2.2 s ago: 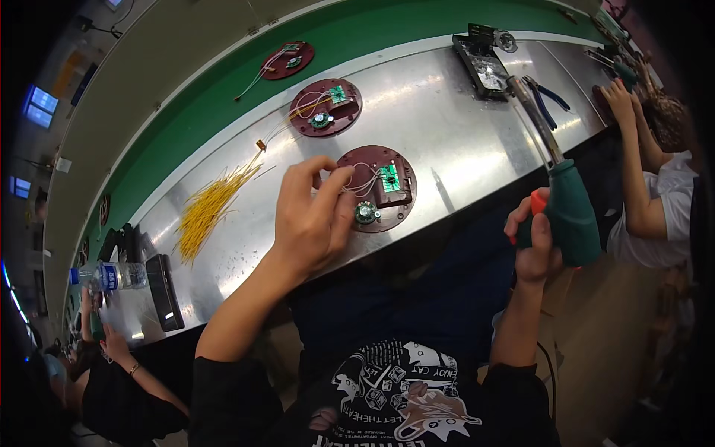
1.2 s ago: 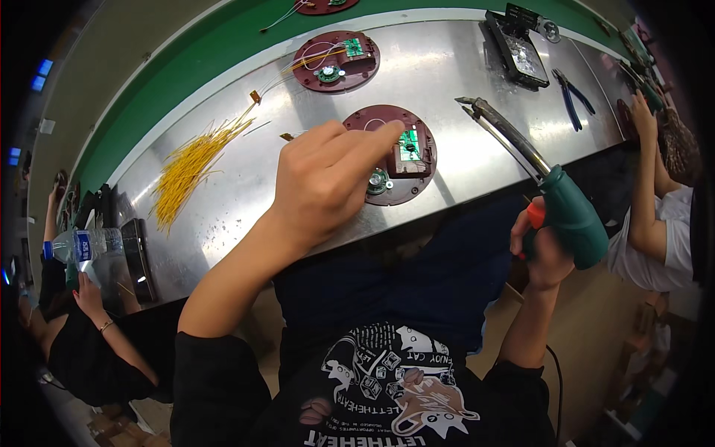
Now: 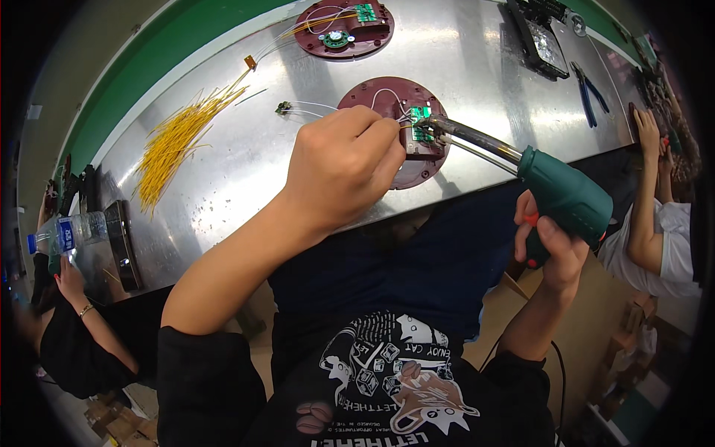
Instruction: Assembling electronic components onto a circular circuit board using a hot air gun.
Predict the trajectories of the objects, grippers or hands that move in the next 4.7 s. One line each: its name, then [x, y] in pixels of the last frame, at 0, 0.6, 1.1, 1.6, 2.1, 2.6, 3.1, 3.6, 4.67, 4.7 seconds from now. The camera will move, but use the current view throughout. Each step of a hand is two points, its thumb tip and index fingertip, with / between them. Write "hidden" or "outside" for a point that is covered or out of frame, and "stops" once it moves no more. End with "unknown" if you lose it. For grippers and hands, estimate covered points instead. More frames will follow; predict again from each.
green soldering gun: [555, 190] [575, 184] [593, 178] [598, 175] [606, 178] [568, 192] [556, 194] [559, 190] stops
thin yellow wire: [403, 126] [402, 118] [361, 137] [361, 137] [361, 137] hidden hidden hidden hidden hidden
thin yellow wire: hidden hidden hidden hidden [174, 117] [395, 127] stops
left hand: [389, 136]/[391, 132] [390, 138]/[380, 139] [295, 109]/[289, 113] [177, 149]/[176, 148] [164, 128]/[167, 119] [381, 143]/[386, 132] [382, 138]/[377, 130] [384, 140]/[379, 132] [386, 137]/[382, 129] [386, 137]/[384, 127]
right hand: [544, 223]/[530, 184] [565, 216]/[552, 172] [586, 202]/[569, 182] [589, 200]/[571, 180] [600, 201]/[580, 183] [552, 226]/[542, 178] [544, 229]/[527, 194] [545, 226]/[531, 193] [544, 221]/[535, 174] [544, 221]/[535, 174]

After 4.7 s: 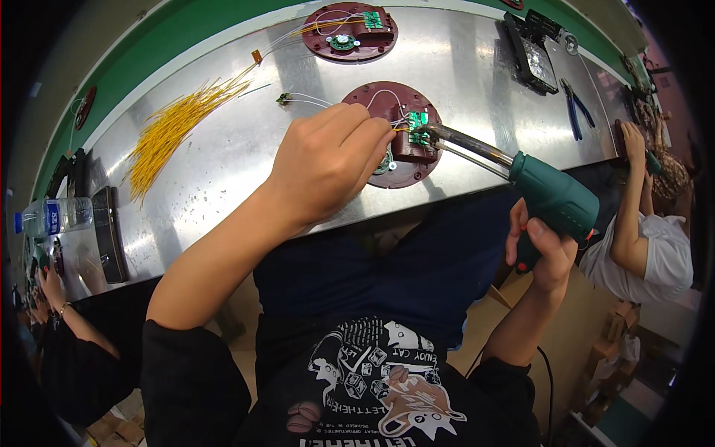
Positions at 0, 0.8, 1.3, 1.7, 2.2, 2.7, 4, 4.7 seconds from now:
green soldering gun: [547, 192] [561, 192] [571, 125] [560, 114] [577, 203] [575, 265] [571, 310] [574, 276]
maroon disc with circuit board: [390, 135] [390, 135] [390, 135] [390, 135] [409, 91] hidden outside outside
maroon disc with circuit board: hidden hidden hidden hidden hidden hidden [493, 92] [402, 141]
thin yellow wire: [398, 131] [397, 129] [394, 131] [372, 135] hidden hidden hidden hidden
left hand: [384, 138]/[383, 129] [385, 140]/[381, 134] [379, 142]/[378, 134] [371, 139]/[362, 118] [405, 103]/[401, 56] outside [494, 86]/[475, 52] [345, 107]/[370, 63]
right hand: [531, 224]/[522, 181] [546, 223]/[532, 192] [564, 139]/[537, 126] [554, 127]/[530, 119] [564, 204]/[554, 186] [566, 265]/[560, 245] [559, 313]/[556, 289] [558, 282]/[554, 256]

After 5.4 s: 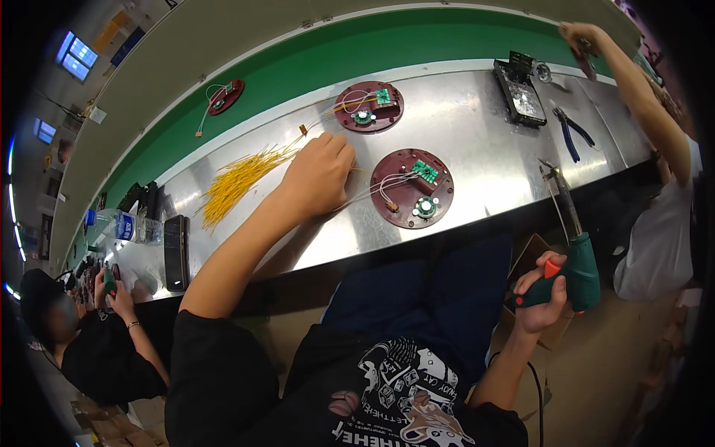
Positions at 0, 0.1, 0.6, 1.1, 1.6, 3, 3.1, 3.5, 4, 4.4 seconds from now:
green soldering gun: [580, 266] [579, 267] [526, 251] [524, 239] [526, 232] [546, 221] [547, 221] [550, 219] [561, 225] [560, 221]
maroon disc with circuit board: [411, 189] [411, 189] [411, 189] [411, 189] [411, 189] [411, 189] [411, 189] [411, 189] [398, 191] [386, 188]
thin yellow wire: [355, 169] [363, 169] [413, 175] [412, 172] [413, 174] [413, 176] [413, 177] [415, 175] [384, 178] [359, 180]
left hand: [340, 170]/[347, 164] [333, 169]/[341, 163] [402, 183]/[408, 174] [406, 194]/[404, 180] [407, 198]/[405, 184] [405, 199]/[404, 191] [404, 200]/[404, 193] [407, 199]/[405, 195] [391, 195]/[385, 191] [269, 152]/[268, 148]
right hand: [563, 280]/[554, 254] [562, 278]/[552, 253] [507, 271]/[511, 233] [505, 263]/[507, 224] [509, 260]/[507, 221] [530, 247]/[529, 210] [530, 247]/[529, 210] [532, 244]/[531, 208] [548, 248]/[542, 223] [546, 243]/[540, 220]

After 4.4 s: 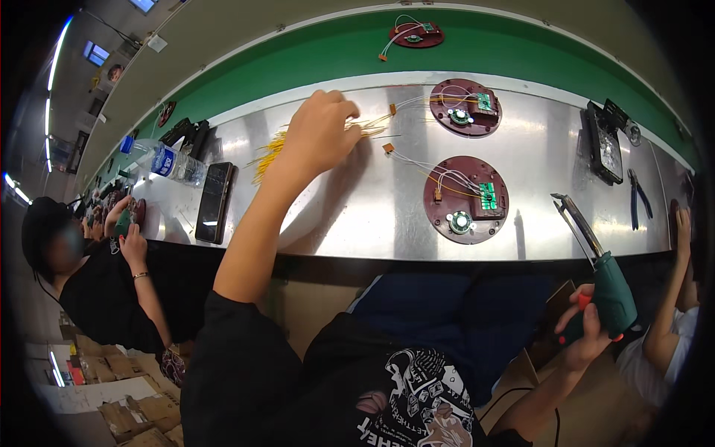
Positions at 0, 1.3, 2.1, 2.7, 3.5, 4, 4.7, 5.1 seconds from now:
green soldering gun: [611, 288] [603, 282] [574, 288] [563, 288] [588, 288] [596, 288] [621, 306] [621, 325]
maroon disc with circuit board: [466, 199] [466, 199] [466, 199] [466, 199] [466, 199] [466, 199] [498, 153] [459, 40]
thin yellow wire: hidden [366, 129] [477, 196] [470, 203] [470, 201] [459, 203] hidden hidden
left hand: [352, 123]/[350, 118] [356, 125]/[355, 123] [463, 205]/[463, 201] [457, 207]/[458, 204] [456, 206]/[454, 204] [457, 210]/[450, 196] [486, 164]/[492, 132] [479, 35]/[467, 21]
right hand: [593, 305]/[594, 279] [582, 298]/[588, 263] [550, 308]/[562, 266] [538, 312]/[546, 274] [562, 308]/[569, 274] [572, 306]/[573, 278] [608, 311]/[604, 294] [608, 328]/[605, 313]

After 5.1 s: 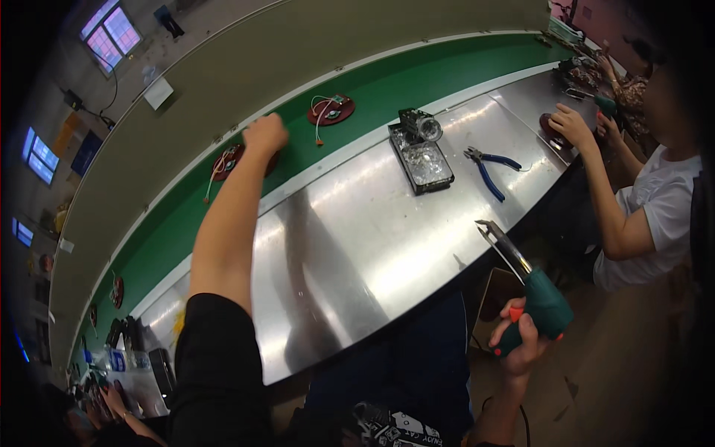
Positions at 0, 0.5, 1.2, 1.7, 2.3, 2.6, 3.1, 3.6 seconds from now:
green soldering gun: [544, 299] [556, 300] [440, 221] [440, 220] [441, 222] [449, 224] [438, 283] [434, 319]
maroon disc with circuit board: [331, 110] [341, 123] [314, 299] stops
pair of thin yellow wires: hidden hidden hidden hidden [196, 289] [203, 284] [242, 306] [314, 293]
left hand: [284, 132]/[271, 125] [346, 124]/[337, 108] [242, 296]/[236, 276] [209, 303]/[208, 300] [193, 298]/[195, 292] [198, 294]/[199, 287] [231, 316]/[228, 307] [310, 300]/[306, 295]
right hand: [528, 316]/[519, 301] [539, 313]/[531, 295] [430, 230]/[413, 235] [434, 231]/[419, 235] [440, 239]/[421, 237] [443, 242]/[425, 239] [421, 310]/[416, 275] [423, 350]/[417, 314]

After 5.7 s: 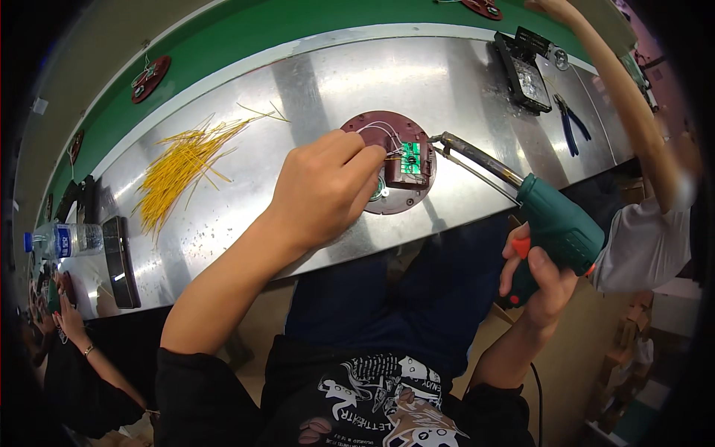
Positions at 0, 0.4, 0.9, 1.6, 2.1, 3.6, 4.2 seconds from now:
green soldering gun: [555, 218] [552, 219] [543, 227] [534, 224] [537, 218] [548, 121] [552, 137]
maroon disc with circuit board: [387, 162] [387, 162] [387, 162] [387, 162] [387, 162] [387, 162] [393, 22]
pair of thin yellow wires: [389, 156] [388, 157] [387, 149] [395, 156] [395, 157] [374, 155] hidden
left hand: [372, 171]/[374, 163] [371, 171]/[371, 165] [360, 152]/[370, 137] [376, 170]/[383, 161] [376, 171]/[386, 160] [347, 133]/[346, 101] [396, 42]/[392, 14]
right hand: [538, 249]/[533, 203] [532, 250]/[528, 203] [522, 258]/[518, 209] [516, 259]/[508, 217] [519, 251]/[510, 212] [535, 125]/[517, 124] [539, 135]/[524, 135]

